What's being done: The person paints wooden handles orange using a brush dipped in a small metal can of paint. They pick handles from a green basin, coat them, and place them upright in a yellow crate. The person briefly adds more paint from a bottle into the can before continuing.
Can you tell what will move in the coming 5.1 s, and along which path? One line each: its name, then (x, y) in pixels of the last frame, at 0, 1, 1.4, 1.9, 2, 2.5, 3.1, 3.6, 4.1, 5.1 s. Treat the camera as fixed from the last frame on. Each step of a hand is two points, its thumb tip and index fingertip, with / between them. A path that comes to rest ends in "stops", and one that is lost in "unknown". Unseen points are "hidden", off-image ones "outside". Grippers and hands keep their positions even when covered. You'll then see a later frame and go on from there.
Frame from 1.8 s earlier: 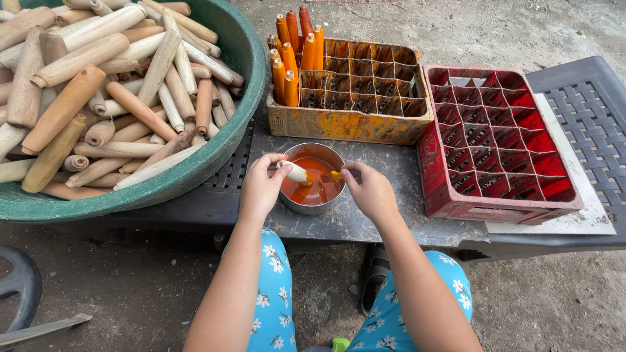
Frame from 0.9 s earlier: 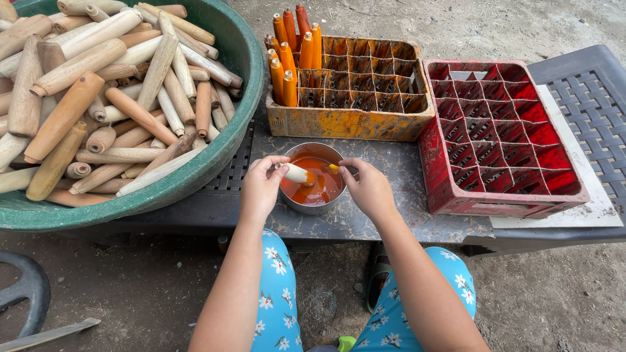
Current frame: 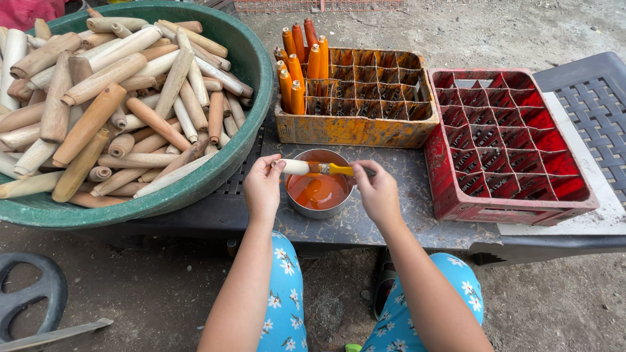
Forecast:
wooden handle: (296, 167) (297, 168) (296, 168) (296, 170) (295, 169) (287, 171) (288, 166) (299, 171) (296, 175) (286, 179)
yellow paintbrush: (337, 169) (344, 168) (343, 170) (342, 167) (346, 167) (345, 165) (351, 166) (339, 172) (351, 166) (341, 176)
left hand: (282, 161)/(279, 156) (281, 158)/(272, 160) (275, 159)/(269, 162) (270, 159)/(277, 164) (267, 160)/(275, 165) (260, 161)/(266, 166) (256, 161)/(268, 162) (276, 173)/(280, 174) (273, 176)/(275, 175) (271, 173)/(272, 173)
right hand: (355, 166)/(352, 162) (348, 170)/(352, 166) (354, 167)/(355, 166) (367, 166)/(362, 163) (370, 164)/(365, 163) (357, 172)/(357, 166) (368, 162)/(365, 161) (357, 172)/(353, 167) (363, 169)/(364, 165) (352, 174)/(352, 171)

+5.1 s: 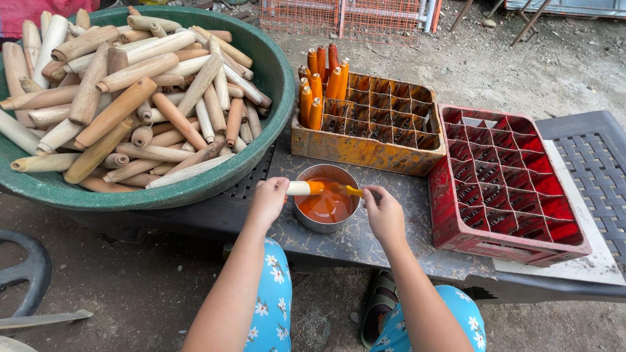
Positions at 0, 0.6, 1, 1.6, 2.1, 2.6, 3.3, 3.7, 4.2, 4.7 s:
wooden handle: (298, 188) (303, 184) (300, 187) (307, 191) (309, 188) (306, 178) (306, 184) (310, 187) (318, 192) (320, 191)
yellow paintbrush: (353, 191) (349, 189) (354, 192) (351, 192) (357, 191) (344, 187) (349, 197) (369, 182) (357, 190) (355, 187)
left hand: (286, 180)/(286, 181) (283, 175)/(289, 181) (278, 173)/(285, 179) (296, 183)/(293, 185) (294, 184)/(294, 181) (295, 174)/(289, 169) (297, 172)/(293, 170) (301, 177)/(300, 172) (308, 184)/(308, 177) (312, 182)/(305, 175)
right hand: (364, 191)/(364, 188) (366, 191)/(364, 186) (360, 199)/(363, 192) (362, 193)/(360, 191) (378, 186)/(374, 187) (350, 195)/(352, 188) (356, 201)/(356, 193) (400, 179)/(389, 180) (386, 183)/(378, 187) (382, 184)/(374, 184)

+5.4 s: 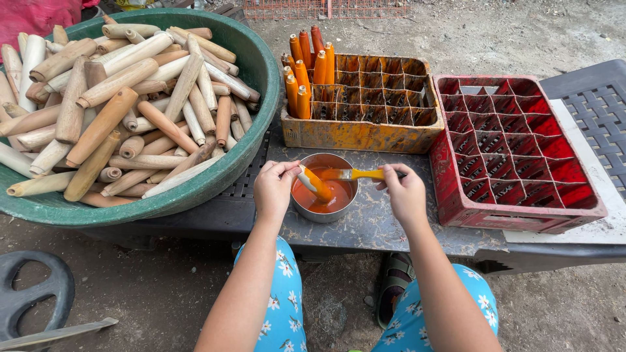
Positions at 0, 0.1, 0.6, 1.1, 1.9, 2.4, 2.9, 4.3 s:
right hand: (387, 167)/(382, 169) (391, 166)/(380, 168) (369, 172)/(371, 174) (365, 172)/(364, 172) (387, 166)/(376, 167) (379, 169)/(370, 173) (383, 164)/(373, 166) (371, 173)/(368, 176)

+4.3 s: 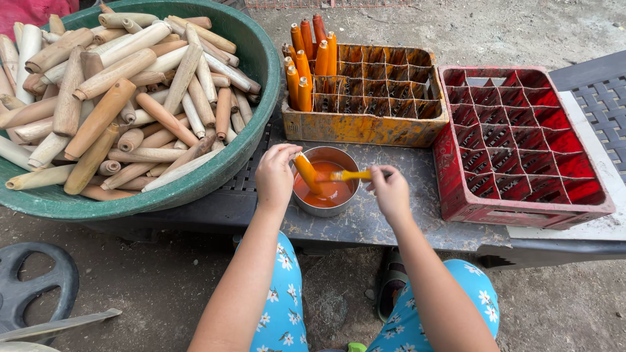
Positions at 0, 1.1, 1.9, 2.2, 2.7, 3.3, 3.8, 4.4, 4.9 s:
yellow paintbrush: (352, 175) (360, 159) (355, 168) (355, 172) (352, 164) (361, 159) (358, 173) (354, 171) (349, 176)
left hand: (287, 157)/(298, 149) (297, 157)/(304, 150) (294, 156)/(298, 148) (295, 154)/(298, 148) (296, 156)/(299, 149) (299, 159)/(297, 137) stops
right hand: (373, 167)/(369, 169) (394, 156)/(382, 157) (375, 163)/(372, 163) (382, 165)/(375, 168) (383, 159)/(373, 159) (394, 155)/(383, 156) (371, 169)/(374, 171) (368, 168)/(369, 170) (362, 168)/(364, 170)

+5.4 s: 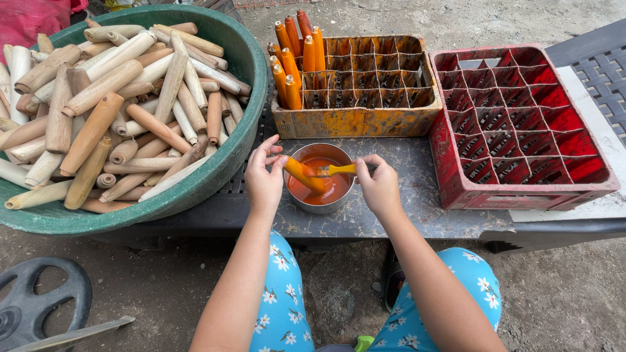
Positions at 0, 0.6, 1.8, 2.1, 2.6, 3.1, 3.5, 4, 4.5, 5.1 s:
yellow paintbrush: (338, 169) (341, 171) (336, 157) (340, 156) (341, 158) (342, 161) (343, 164) (340, 170) (333, 174) (336, 174)
left hand: (285, 158)/(277, 137) (278, 155)/(271, 153) (287, 156)/(280, 156) (284, 155)/(282, 153) (290, 155)/(285, 158) (291, 154)/(284, 162) (292, 154)/(283, 164) (289, 153)/(278, 165) (270, 160)/(265, 157) (277, 160)/(270, 161)
right hand: (358, 160)/(355, 164) (351, 168)/(353, 166) (369, 153)/(358, 153) (373, 150)/(363, 150) (375, 153)/(365, 153) (371, 154)/(364, 155) (366, 159)/(364, 161) (358, 164)/(357, 167) (344, 168)/(347, 168) (355, 164)/(354, 167)

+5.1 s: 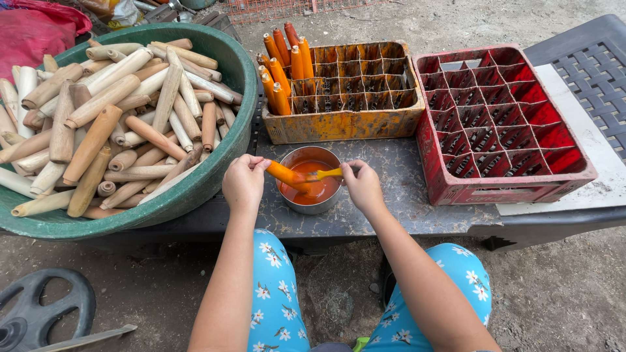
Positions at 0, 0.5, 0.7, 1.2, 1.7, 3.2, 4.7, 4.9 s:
wooden handle: (287, 176) (290, 175) (291, 164) (284, 147) (266, 129) (292, 80) stops
yellow paintbrush: (326, 174) (331, 156) (331, 158) (342, 160) (338, 154) (335, 174) (315, 164) (319, 173)
bottle with green label: hidden hidden hidden hidden hidden hidden (205, 262) (183, 267)
left hand: (267, 162)/(261, 163) (271, 154)/(265, 154) (266, 143)/(264, 139) (248, 120)/(254, 112) (222, 106)/(227, 98) (245, 160)/(252, 142) (192, 263)/(187, 253) (154, 279)/(149, 252)
right hand: (343, 164)/(343, 167) (360, 148)/(352, 150) (359, 150)/(351, 154) (365, 149)/(360, 153) (357, 157)/(354, 151) (347, 169)/(351, 170) (341, 169)/(343, 160) (273, 262)/(277, 226)

